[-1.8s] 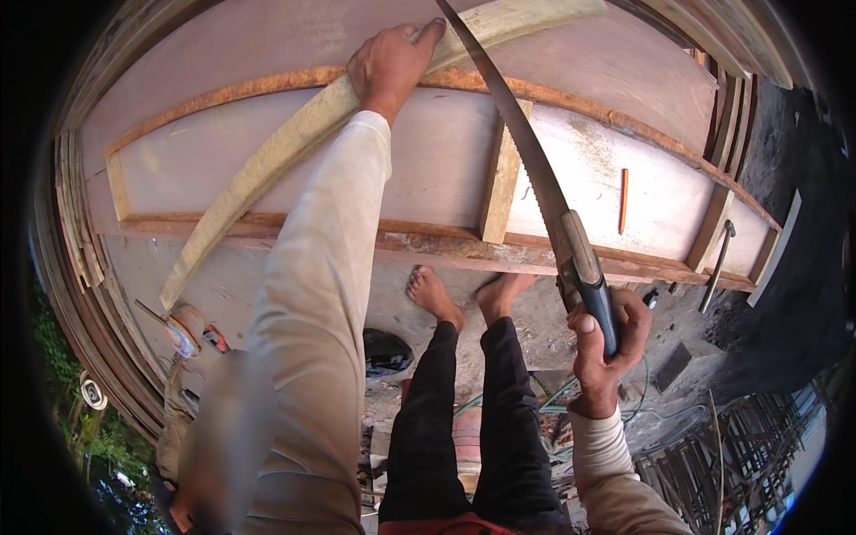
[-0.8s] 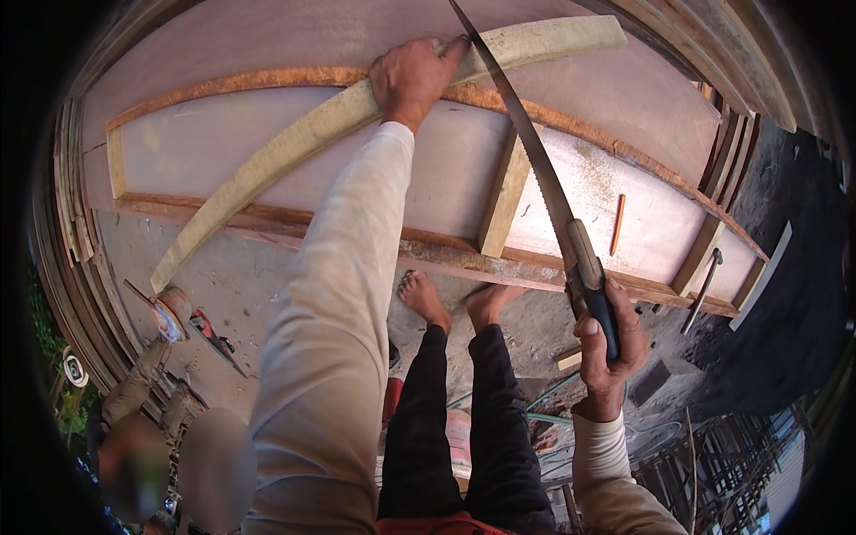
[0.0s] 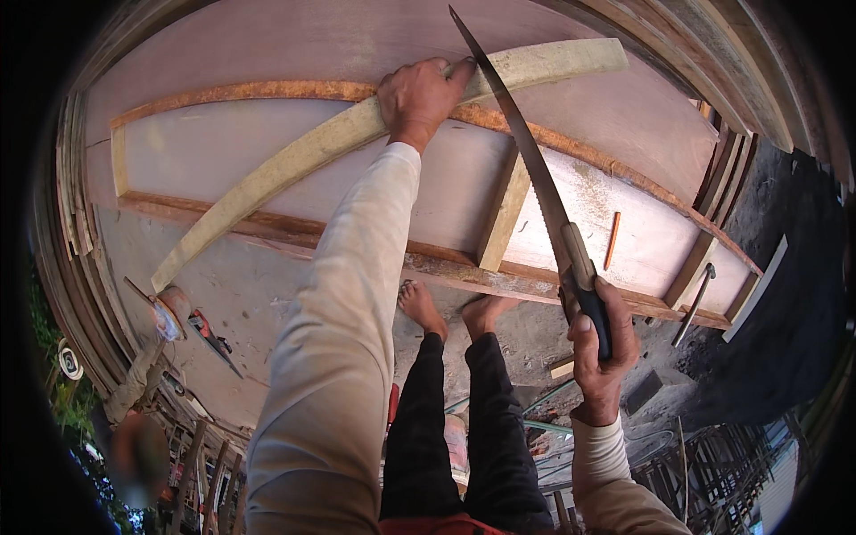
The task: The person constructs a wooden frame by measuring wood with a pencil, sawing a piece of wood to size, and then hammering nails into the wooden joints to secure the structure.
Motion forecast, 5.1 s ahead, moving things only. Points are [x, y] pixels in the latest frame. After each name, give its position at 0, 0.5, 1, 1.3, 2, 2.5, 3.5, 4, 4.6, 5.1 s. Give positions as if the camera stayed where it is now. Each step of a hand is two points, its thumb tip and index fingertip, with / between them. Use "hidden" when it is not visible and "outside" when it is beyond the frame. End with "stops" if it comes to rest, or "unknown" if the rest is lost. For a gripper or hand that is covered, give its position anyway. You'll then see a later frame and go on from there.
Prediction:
hand saw: [555, 217] [562, 242] [566, 254] [544, 221] [525, 140] [536, 182] [558, 252] [532, 167] [550, 253] [565, 269]
left hand: [469, 66]/[445, 75] [461, 60]/[445, 82] [459, 58]/[443, 81] [456, 63]/[440, 85] [454, 60]/[436, 79] [457, 63]/[440, 84] [464, 64]/[444, 82] [465, 57]/[447, 76] [452, 60]/[434, 79] [467, 58]/[447, 76]
right hand: [584, 323]/[599, 286] [589, 366]/[605, 331] [587, 369]/[606, 332] [574, 337]/[594, 300] [549, 240]/[564, 196] [562, 287]/[578, 248] [580, 370]/[598, 337] [557, 270]/[571, 229] [575, 371]/[591, 337] [582, 383]/[595, 352]

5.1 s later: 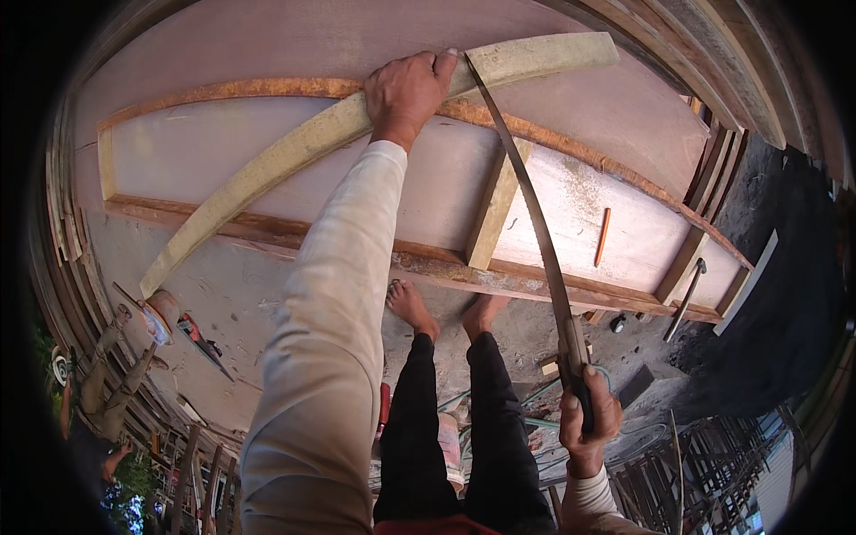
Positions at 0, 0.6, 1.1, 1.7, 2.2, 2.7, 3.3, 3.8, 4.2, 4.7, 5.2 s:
hand saw: [551, 265] [512, 159] [528, 242] [527, 209] [516, 142] [521, 217] [539, 244] [525, 162] [527, 168] [517, 167] [525, 255]
long wooden plank: [284, 158] [279, 164] [274, 168] [277, 164] [286, 162] [273, 176] [277, 166] [293, 158] [290, 156] [291, 158] [275, 164]
left hand: [447, 56]/[428, 75] [438, 47]/[422, 64] [436, 56]/[421, 72] [440, 61]/[424, 78] [452, 54]/[430, 69] [441, 79]/[420, 94] [443, 65]/[420, 78] [460, 54]/[437, 66] [455, 49]/[436, 62] [451, 63]/[431, 78] [423, 48]/[404, 67]
right hand: [572, 379]/[584, 347] [536, 252]/[552, 210] [556, 349]/[571, 316] [554, 315]/[567, 276] [542, 245]/[556, 197] [555, 324]/[566, 282] [567, 355]/[583, 320] [550, 264]/[566, 219] [545, 259]/[560, 216] [541, 272]/[555, 227] [550, 366]/[563, 331]

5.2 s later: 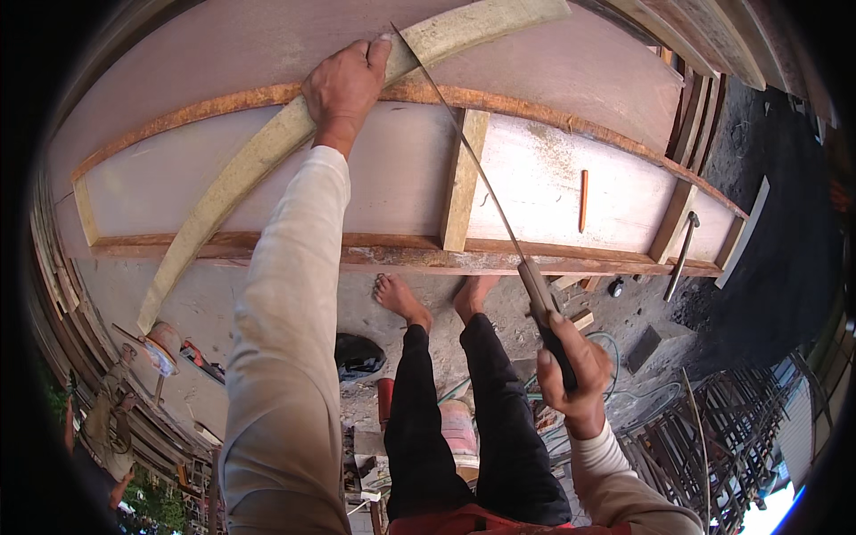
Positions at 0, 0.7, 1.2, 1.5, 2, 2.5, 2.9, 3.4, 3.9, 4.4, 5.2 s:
hand saw: [508, 230] [467, 94] [487, 175] [491, 135] [479, 111] [485, 130] [500, 144] [514, 157] [562, 205] [641, 197] [600, 188]
long wooden plank: [246, 169] [260, 158] [253, 164] [263, 151] [256, 154] [252, 158] [247, 158] [243, 155] [241, 163] [237, 155] [242, 196]
short wooden block: hidden hidden hidden hidden hidden hidden hidden [456, 30] [471, 26] [471, 26] [488, 24]
left hand: [382, 29]/[366, 52] [400, 28]/[381, 47] [392, 43]/[375, 58] [412, 31]/[390, 48] [403, 27]/[384, 47] [399, 31]/[382, 50] [400, 33]/[380, 50] [389, 34]/[368, 49] [378, 42]/[356, 59] [383, 62]/[358, 36] [458, 38]/outside
right hand: [547, 347]/[556, 309] [502, 195]/[507, 144] [519, 277]/[529, 230] [523, 235]/[530, 189] [503, 199]/[513, 152] [513, 222]/[522, 177] [524, 250]/[534, 205] [531, 270]/[541, 220] [570, 326]/[578, 275] [557, 286]/[593, 245] [672, 279]/[681, 273]

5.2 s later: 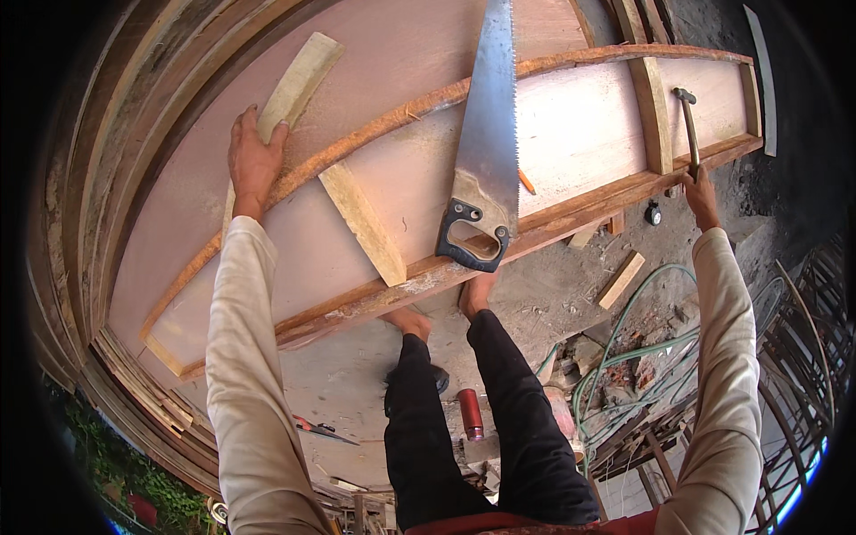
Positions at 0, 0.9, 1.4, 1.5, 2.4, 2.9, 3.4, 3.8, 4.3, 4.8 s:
long wooden plank: [230, 207] [230, 207] [230, 207] [230, 207] [230, 207] [230, 207] [230, 207] [245, 339] [217, 339] [155, 303]
short wooden block: [297, 87] [302, 317] [277, 418] [271, 424] [245, 443] [221, 447] [203, 426] [229, 399] [239, 430] [227, 414]
ball-peen hammer: [691, 134] [626, 258] [341, 394] [315, 406] [254, 414] [223, 419] [223, 409] [237, 353] [205, 336] [177, 310]
left hand: [278, 125]/[246, 107] [265, 356]/[309, 292] [283, 451]/[280, 415] [284, 456]/[271, 425] [246, 465]/[238, 445] [209, 463]/[211, 437] [195, 435]/[200, 417] [229, 404]/[226, 390] [238, 435]/[237, 424] [227, 419]/[225, 408]
right hand: [688, 175]/[696, 160] [601, 274]/[605, 274] [415, 406]/[421, 396] [390, 412]/[395, 400] [291, 393]/[300, 395] [269, 421]/[277, 418] [259, 412]/[270, 414] [244, 333]/[268, 327] [217, 310]/[234, 307] [189, 280]/[190, 276]

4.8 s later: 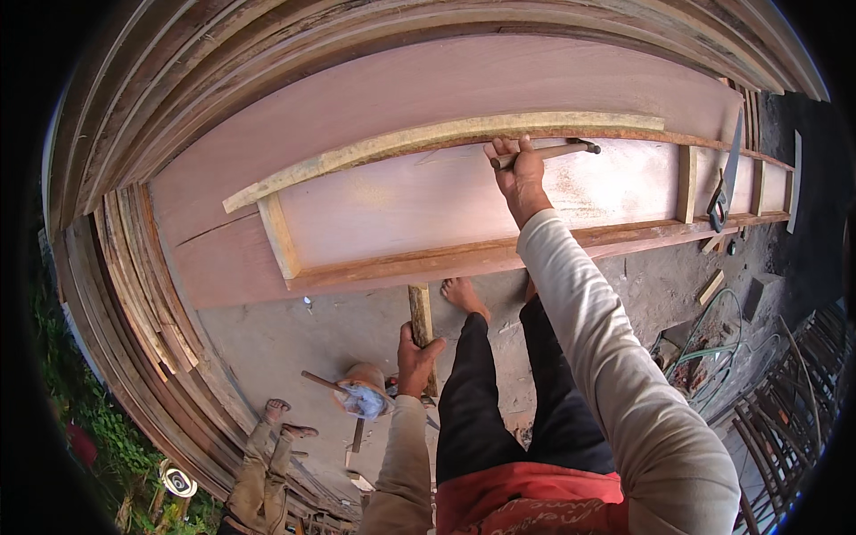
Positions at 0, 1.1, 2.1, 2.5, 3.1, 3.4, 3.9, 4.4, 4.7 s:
long wooden plank: [441, 134] [500, 129] stops
short wooden block: [423, 334] [483, 200] [479, 197] [478, 195] [485, 186] [489, 184] [496, 183] [492, 188] [489, 188]
ball-peen hammer: [546, 152] [543, 313] [514, 317] [497, 316] [549, 236] [508, 196] [511, 188] [499, 196] [531, 208]
left hand: [442, 338]/[425, 325] [502, 192]/[481, 187] [497, 190]/[477, 184] [497, 189]/[474, 184] [504, 193]/[465, 179] [503, 195]/[479, 181] [508, 196]/[476, 178] stops
right hand: [524, 141]/[510, 140] [524, 345]/[527, 344] [528, 354]/[535, 346] [517, 333]/[527, 328] [546, 284]/[547, 278] [527, 238]/[538, 234] [527, 227]/[543, 225] [527, 223]/[545, 222] [546, 255]/[551, 255]

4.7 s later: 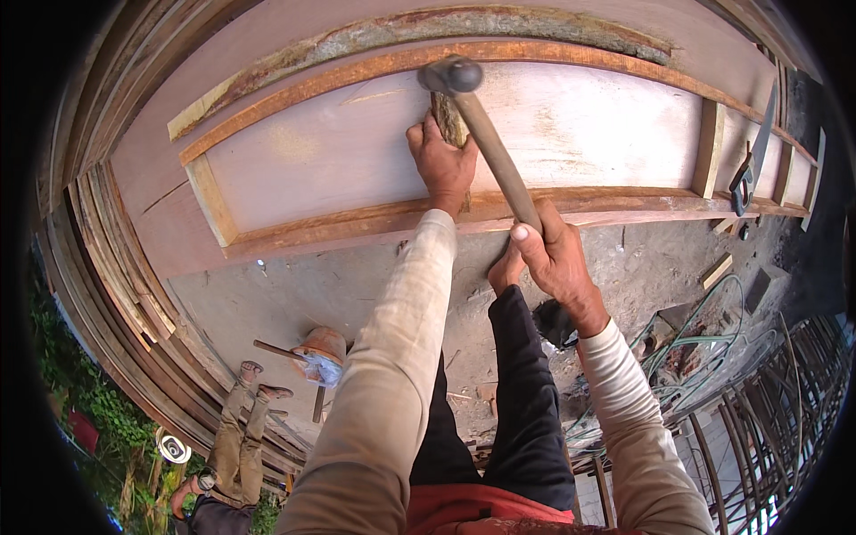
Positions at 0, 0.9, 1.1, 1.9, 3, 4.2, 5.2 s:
ball-peen hammer: [495, 154] [468, 247] [499, 247] [525, 205] [544, 222] [491, 235] [516, 143]
left hand: [478, 137]/[438, 116] [472, 130]/[414, 104] [475, 126]/[420, 104] [464, 129]/[425, 125] [465, 118]/[431, 114] [458, 110]/[427, 104] [459, 113]/[429, 107]
right hand: [510, 225]/[523, 224] [486, 284]/[506, 279] [499, 293]/[504, 293] [516, 254]/[509, 268] [529, 249]/[516, 270] [480, 256]/[470, 278] [511, 158]/[495, 181]

